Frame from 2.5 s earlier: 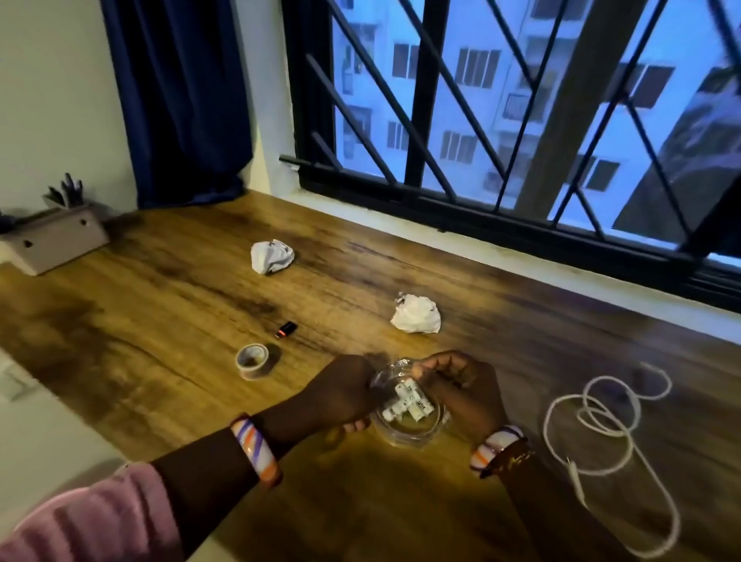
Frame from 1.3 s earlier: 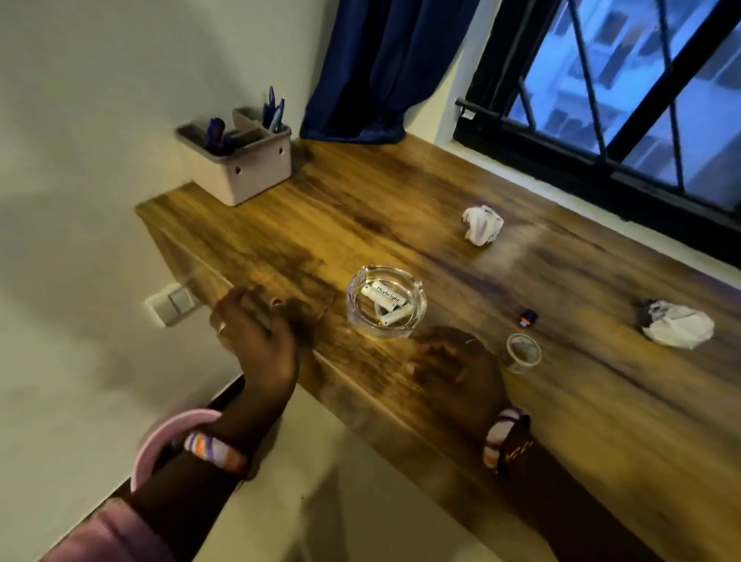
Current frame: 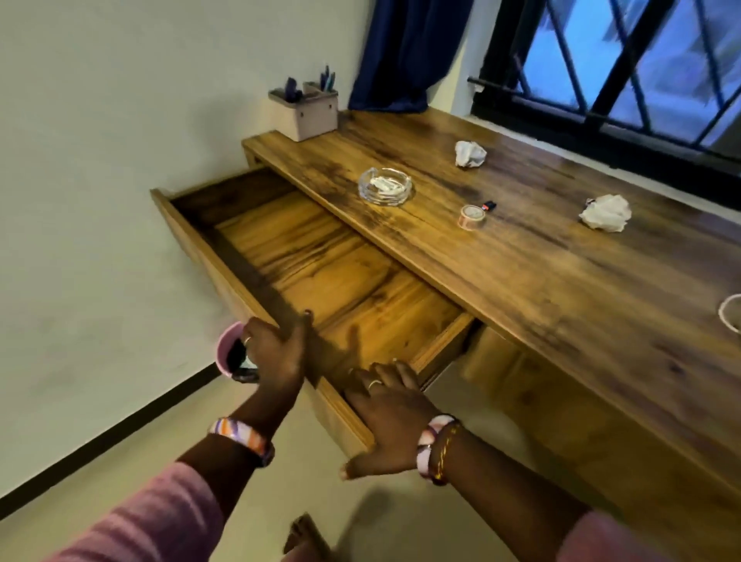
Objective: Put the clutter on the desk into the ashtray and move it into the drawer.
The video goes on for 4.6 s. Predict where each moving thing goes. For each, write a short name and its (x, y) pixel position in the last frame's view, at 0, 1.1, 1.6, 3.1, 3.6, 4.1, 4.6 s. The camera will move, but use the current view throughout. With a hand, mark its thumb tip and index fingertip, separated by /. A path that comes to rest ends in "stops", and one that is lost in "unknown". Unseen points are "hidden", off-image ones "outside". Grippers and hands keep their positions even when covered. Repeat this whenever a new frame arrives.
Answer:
glass ashtray with batteries: (384, 185) (384, 185) (384, 185) (248, 454) (243, 482) (235, 488) hidden
wooden desk drawer: (318, 290) (233, 362) (257, 344) stops
small roll of tape: (471, 217) (471, 217) (471, 217) (306, 397) (290, 451) (284, 469) hidden
left hand: (298, 312)/(270, 323) (150, 481)/(95, 439) (315, 414)/(322, 392) (211, 447)/(221, 413) (211, 474)/(208, 456) (202, 463)/(198, 459) (408, 268)/(400, 248)
right hand: (344, 465)/(340, 384) outside/(176, 558) (369, 416)/(355, 370) (291, 417)/(289, 384) (282, 461)/(290, 445) (281, 458)/(283, 446) (434, 286)/(422, 271)

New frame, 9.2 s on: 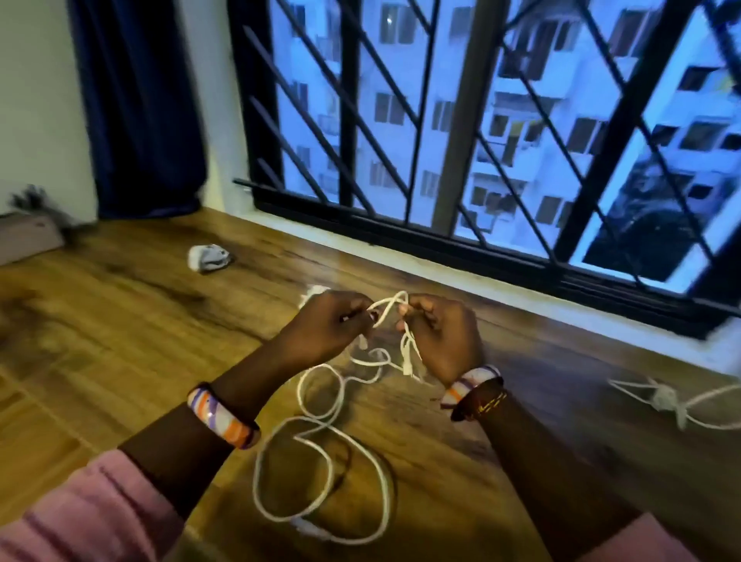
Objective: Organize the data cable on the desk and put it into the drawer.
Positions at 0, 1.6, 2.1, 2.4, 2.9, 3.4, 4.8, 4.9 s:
white data cable: (391, 319) (119, 401) outside outside hidden hidden hidden hidden
left hand: (374, 315)/(379, 330) (111, 336)/(103, 336) (128, 250)/(140, 252) (16, 177)/(33, 185) outside unknown
right hand: (403, 306)/(393, 313) (306, 323)/(308, 318) (121, 305)/(123, 309) (43, 206)/(36, 235) outside outside unknown

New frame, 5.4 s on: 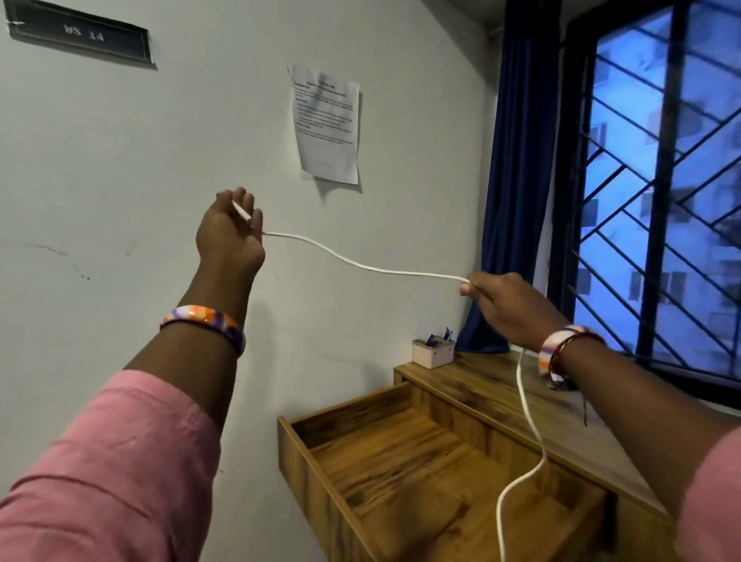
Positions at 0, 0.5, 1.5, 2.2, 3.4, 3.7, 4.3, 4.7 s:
white data cable: (417, 273) (505, 234) (703, 252) (732, 244) outside (716, 259) (639, 285) (695, 266)
left hand: (234, 199)/(247, 181) (436, 264)/(430, 300) (705, 217)/(725, 252) (698, 243)/(691, 249) outside (706, 230)/outside (667, 242)/(665, 290) (707, 222)/(720, 254)
right hand: (464, 283)/(463, 291) (537, 227)/(529, 244) (736, 241)/(721, 272) outside outside (717, 297)/(704, 300) (633, 256)/(619, 248) (665, 243)/(667, 253)

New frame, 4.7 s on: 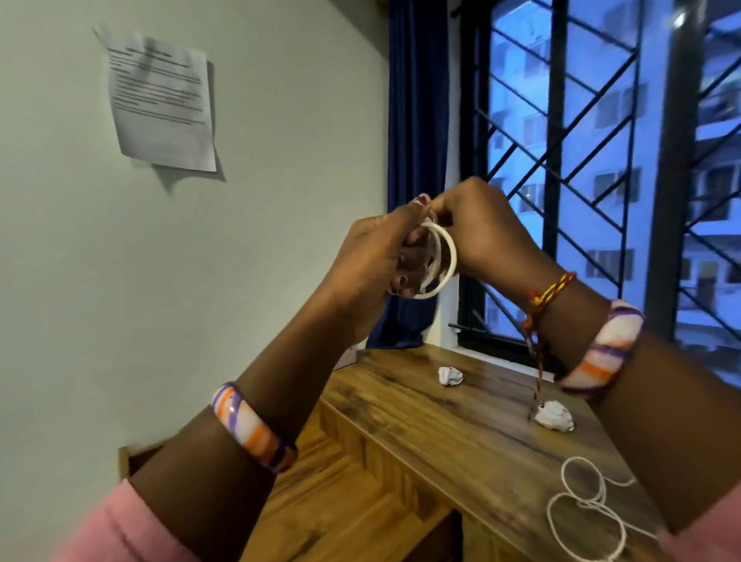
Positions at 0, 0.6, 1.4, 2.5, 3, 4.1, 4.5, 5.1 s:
white data cable: (432, 260) (541, 256) (616, 301) (388, 285) (373, 293) (429, 387) (389, 498) (414, 521)
left hand: (423, 201)/(417, 245) (529, 217)/(547, 243) (606, 289)/(616, 295) (380, 282)/(376, 278) (367, 283)/(363, 290) (420, 390)/(416, 388) (375, 504)/(378, 503) (405, 521)/(402, 531)
right hand: (418, 230)/(423, 242) (537, 242)/(530, 252) (621, 300)/(606, 291) (397, 280)/(384, 291) (375, 290)/(368, 293) (441, 357)/(441, 363) (411, 455)/(413, 457) (489, 428)/(494, 428)

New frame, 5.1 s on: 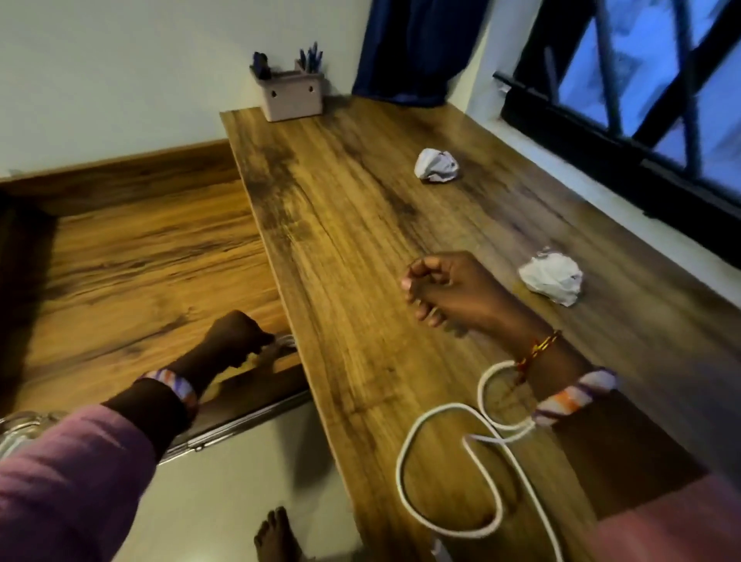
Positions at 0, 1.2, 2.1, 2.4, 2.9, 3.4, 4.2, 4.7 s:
white data cable: (284, 343) hidden hidden hidden hidden hidden (259, 359) (259, 359)
white data cable: (480, 452) (457, 465) outside hidden hidden hidden hidden hidden
left hand: (270, 342)/(264, 350) (454, 349)/(447, 350) outside unknown
right hand: (399, 281)/(402, 286) (532, 428)/(466, 423) unknown

